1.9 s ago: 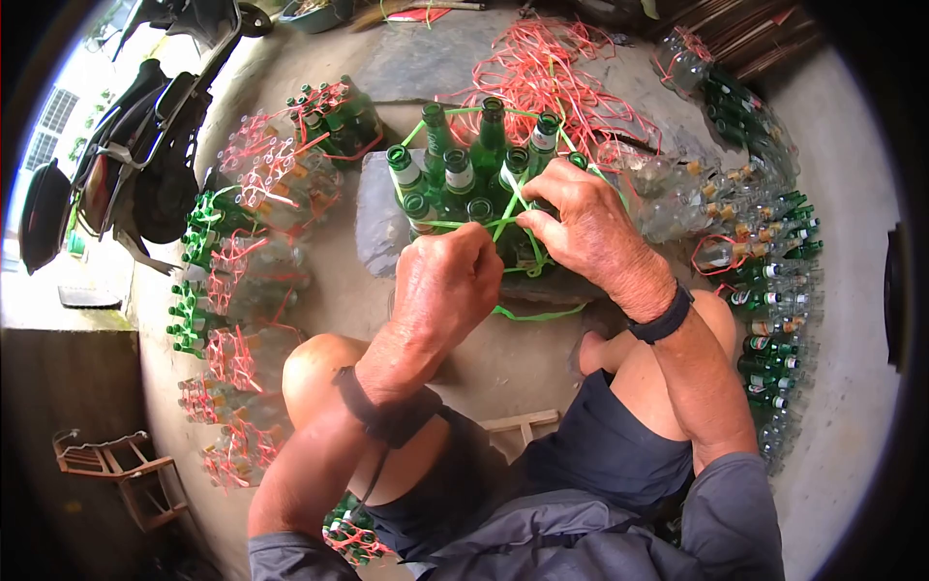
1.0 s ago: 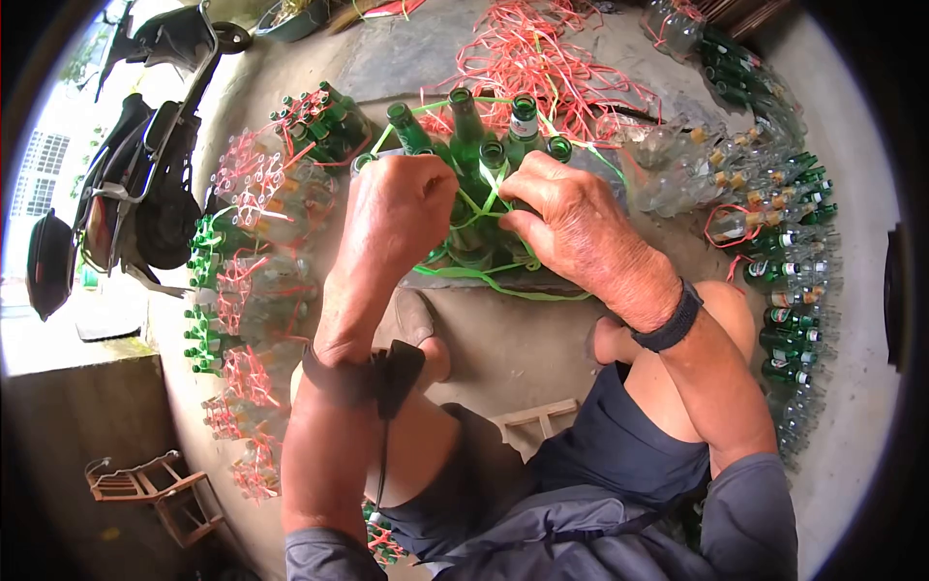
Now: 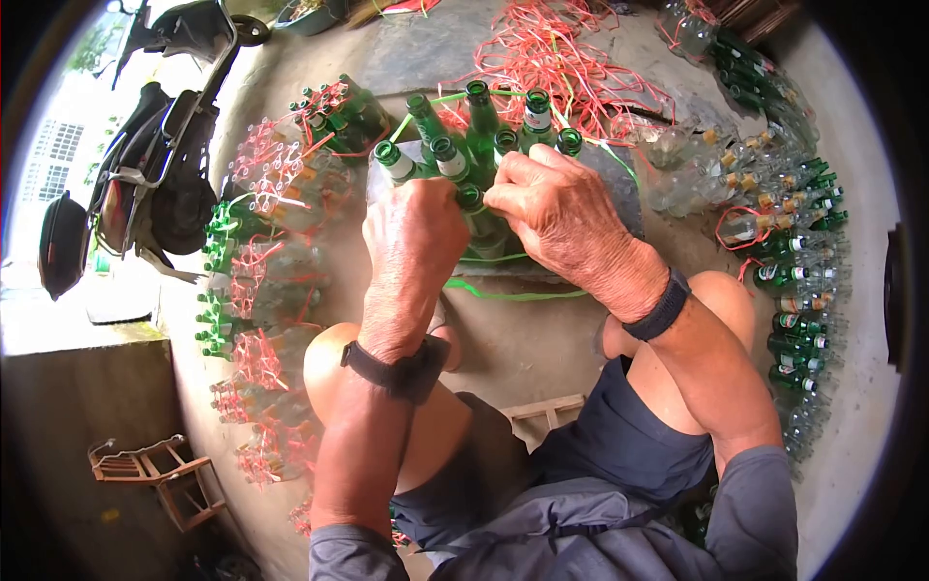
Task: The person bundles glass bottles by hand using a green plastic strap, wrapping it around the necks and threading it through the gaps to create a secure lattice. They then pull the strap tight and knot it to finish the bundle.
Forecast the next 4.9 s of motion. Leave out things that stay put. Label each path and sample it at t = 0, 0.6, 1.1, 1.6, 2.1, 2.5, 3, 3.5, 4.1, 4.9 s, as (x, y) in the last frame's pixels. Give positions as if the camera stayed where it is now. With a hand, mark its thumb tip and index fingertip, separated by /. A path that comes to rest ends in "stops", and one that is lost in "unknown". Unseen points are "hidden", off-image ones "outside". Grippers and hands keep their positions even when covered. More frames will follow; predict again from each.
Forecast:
green plastic strap: (478, 208) (472, 208) (474, 209) (476, 210) (475, 213) (472, 215) (472, 214) (458, 211) stops
left hand: (444, 198)/(449, 198) (447, 200)/(452, 190) (447, 199)/(452, 187) (446, 204)/(451, 199) (446, 213)/(448, 208) (445, 226)/(446, 220) (451, 222)/(456, 219) (450, 218)/(457, 214) (445, 209)/(460, 223) (443, 208)/(459, 224)
right hand: (515, 206)/(500, 195) (512, 202)/(510, 204) (516, 205)/(510, 205) (514, 203)/(508, 201) (516, 202)/(505, 194) (508, 201)/(503, 196) (507, 199)/(497, 190) (455, 181)/(440, 181) (454, 200)/(442, 210) (460, 178)/(462, 181)

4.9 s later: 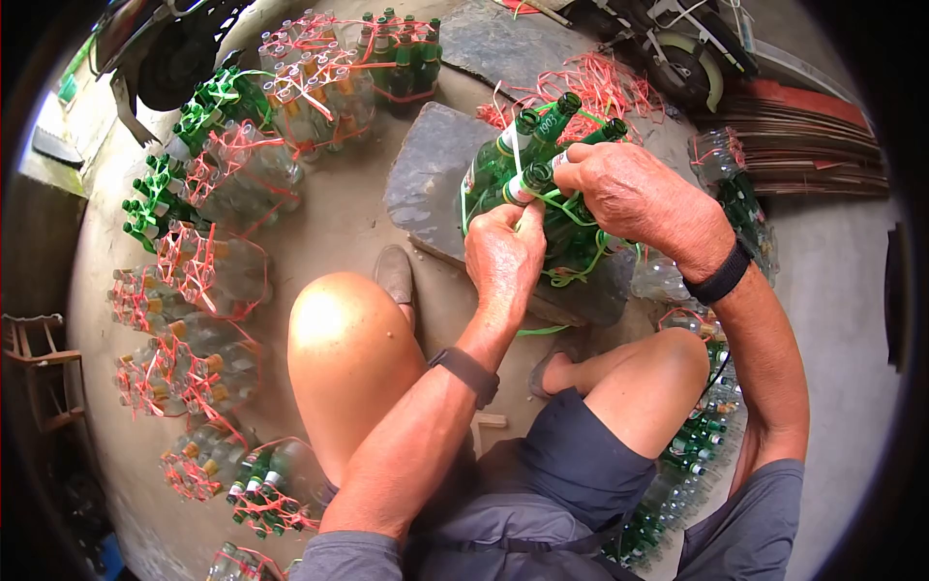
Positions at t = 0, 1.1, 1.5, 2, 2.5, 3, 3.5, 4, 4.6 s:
left hand: (538, 200)/(531, 221) (551, 204)/(545, 220) (559, 206)/(554, 213) (559, 206)/(553, 212) (556, 203)/(555, 209) (551, 209)/(552, 213) (546, 218)/(548, 229) (533, 214)/(538, 221) (536, 208)/(540, 217)
right hand: (589, 190)/(585, 192) (585, 187)/(596, 177) (596, 174)/(611, 157) (594, 145)/(594, 138) (581, 134)/(574, 129) (579, 145)/(568, 147) (579, 145)/(564, 145) (569, 212)/(577, 198) (569, 210)/(579, 203)

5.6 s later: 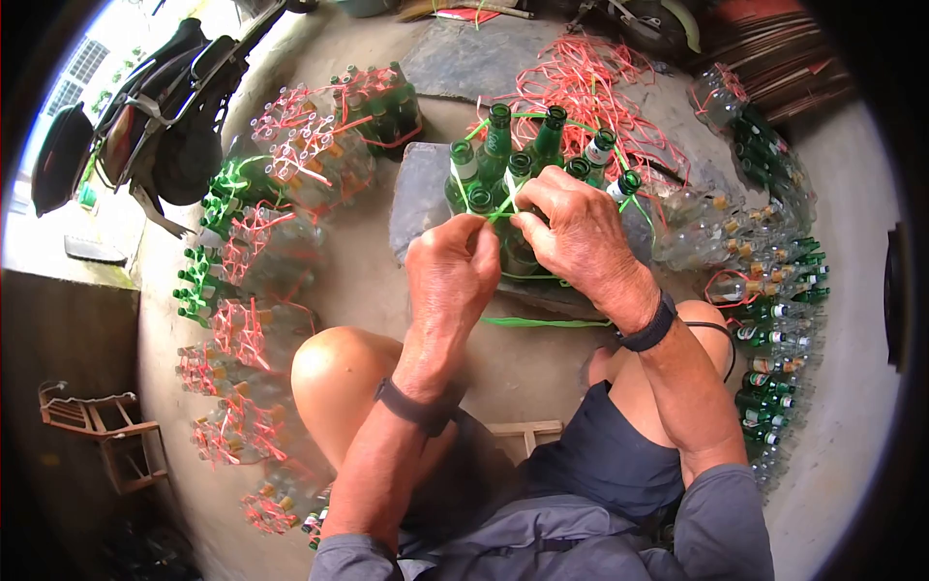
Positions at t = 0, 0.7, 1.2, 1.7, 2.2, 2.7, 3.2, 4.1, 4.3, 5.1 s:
bundle of green glass bottles: (527, 183) (527, 183) (527, 183) (527, 183) (527, 183) (527, 183) (533, 189) (541, 197) (547, 195) (547, 191)
green plastic strap: (501, 212) (508, 205) (505, 198) (505, 201) (502, 204) (510, 211) (513, 210) (553, 218) (549, 223) (556, 218)
left hand: (482, 225)/(484, 226) (492, 193)/(484, 191) (485, 176)/(481, 169) (476, 181)/(470, 172) (465, 183)/(463, 181) (467, 184)/(463, 184) (472, 186)/(461, 190) (517, 226)/(508, 235) (519, 223)/(511, 228) (527, 229)/(519, 228)
right hand: (525, 218)/(534, 207) (526, 214)/(529, 208) (534, 211)/(530, 210) (535, 218)/(532, 214) (540, 218)/(536, 211) (585, 220)/(596, 195) (582, 232)/(607, 217) (621, 196)/(623, 165) stops

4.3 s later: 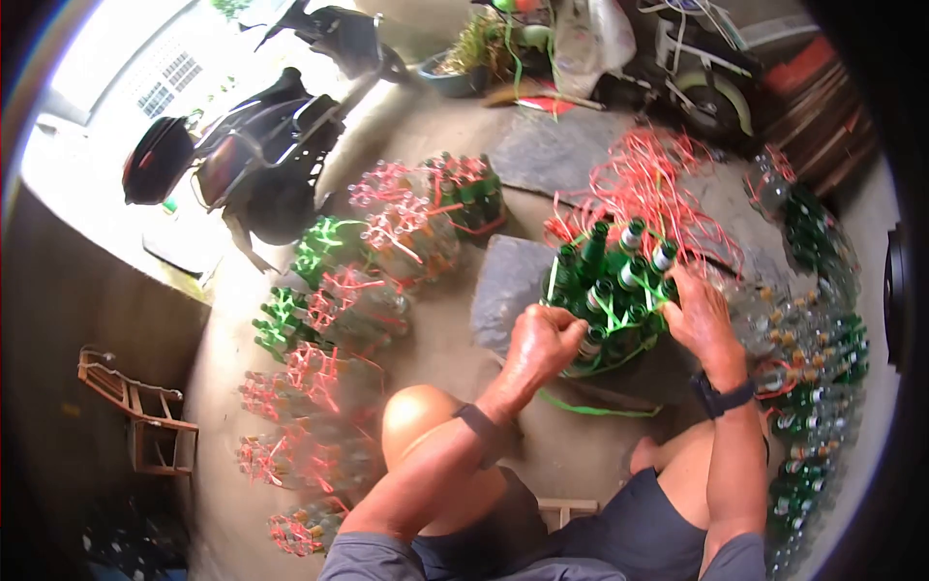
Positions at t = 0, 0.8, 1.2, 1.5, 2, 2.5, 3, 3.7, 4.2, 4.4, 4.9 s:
green plastic strap: (605, 322) (611, 319) (615, 320) (618, 321) (607, 328) (586, 335) (582, 330) (579, 328) (574, 325) (577, 325) (582, 326)
left hand: (581, 321)/(575, 324) (587, 327)/(581, 325) (589, 325)/(585, 332) (588, 333)/(587, 332) (580, 341)/(578, 343) (572, 341)/(572, 344) (571, 330)/(567, 339) (569, 327)/(561, 339) (570, 327)/(564, 333) (573, 329)/(566, 339) (578, 330)/(574, 340)
right hand: (668, 300)/(672, 272) (670, 297)/(671, 274) (665, 290)/(668, 258) (664, 291)/(669, 265) (662, 290)/(668, 265) (676, 297)/(672, 263) (599, 316)/(589, 314) (595, 324)/(579, 331) (593, 324)/(592, 326) (597, 322)/(594, 327) (602, 319)/(598, 319)

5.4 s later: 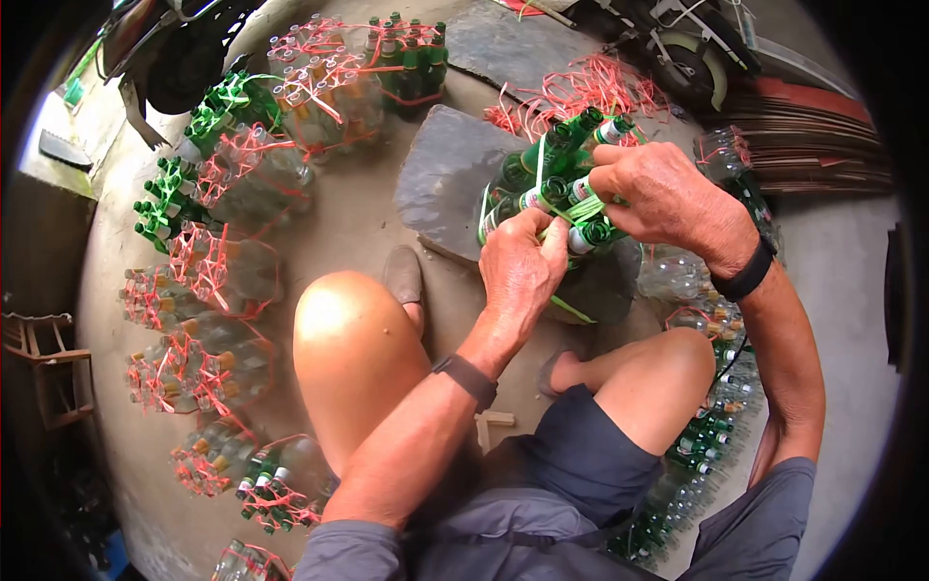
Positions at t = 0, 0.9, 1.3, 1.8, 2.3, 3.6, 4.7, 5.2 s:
green plastic strap: (568, 218) (576, 221) (577, 220) (579, 220) (578, 218) (575, 220) (572, 227) (559, 310)
left hand: (561, 221)/(552, 232) (566, 229)/(561, 232) (565, 230)/(561, 235) (567, 229)/(565, 230) (566, 228)/(564, 229) (564, 225)/(564, 231) (571, 229)/(574, 234) (567, 226)/(564, 234)
right hand: (618, 199)/(619, 197) (606, 208)/(622, 194) (612, 198)/(623, 188) (611, 196)/(630, 186) (619, 174)/(619, 168) (605, 167)/(592, 168) (614, 273)/(612, 258) (582, 348)/(590, 344)

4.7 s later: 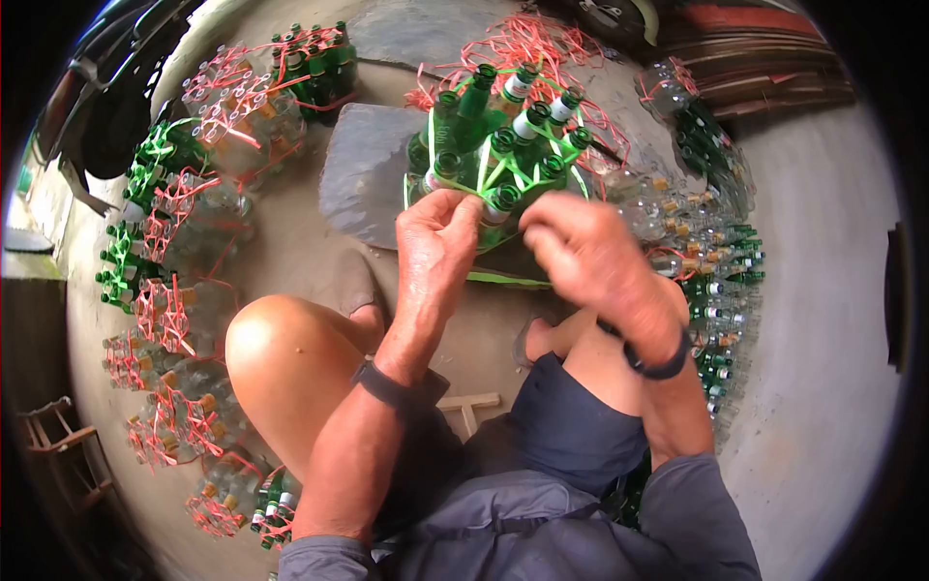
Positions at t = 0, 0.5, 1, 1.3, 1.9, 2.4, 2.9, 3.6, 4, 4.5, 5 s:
green plastic strap: (483, 196) (494, 286) (549, 287) (598, 293) (603, 300) (509, 320) (478, 193) (477, 194) (479, 189) stops
left hand: (482, 199)/(488, 203) (477, 196)/(478, 206) (472, 203)/(477, 206) (472, 202)/(476, 200) (471, 201)/(475, 205) (467, 199)/(469, 198) (459, 199)/(456, 197) (454, 191)/(444, 189) (456, 179)/(442, 180) (468, 148)/(454, 150) (464, 149)/(455, 142)
right hand: (538, 235)/(532, 219) (533, 319)/(543, 312) (633, 313)/(640, 307) (717, 325)/(725, 324) (607, 472)/(612, 452) (550, 418)/(573, 402) (490, 211)/(500, 184) (491, 209)/(501, 188) (490, 212)/(501, 194) stops

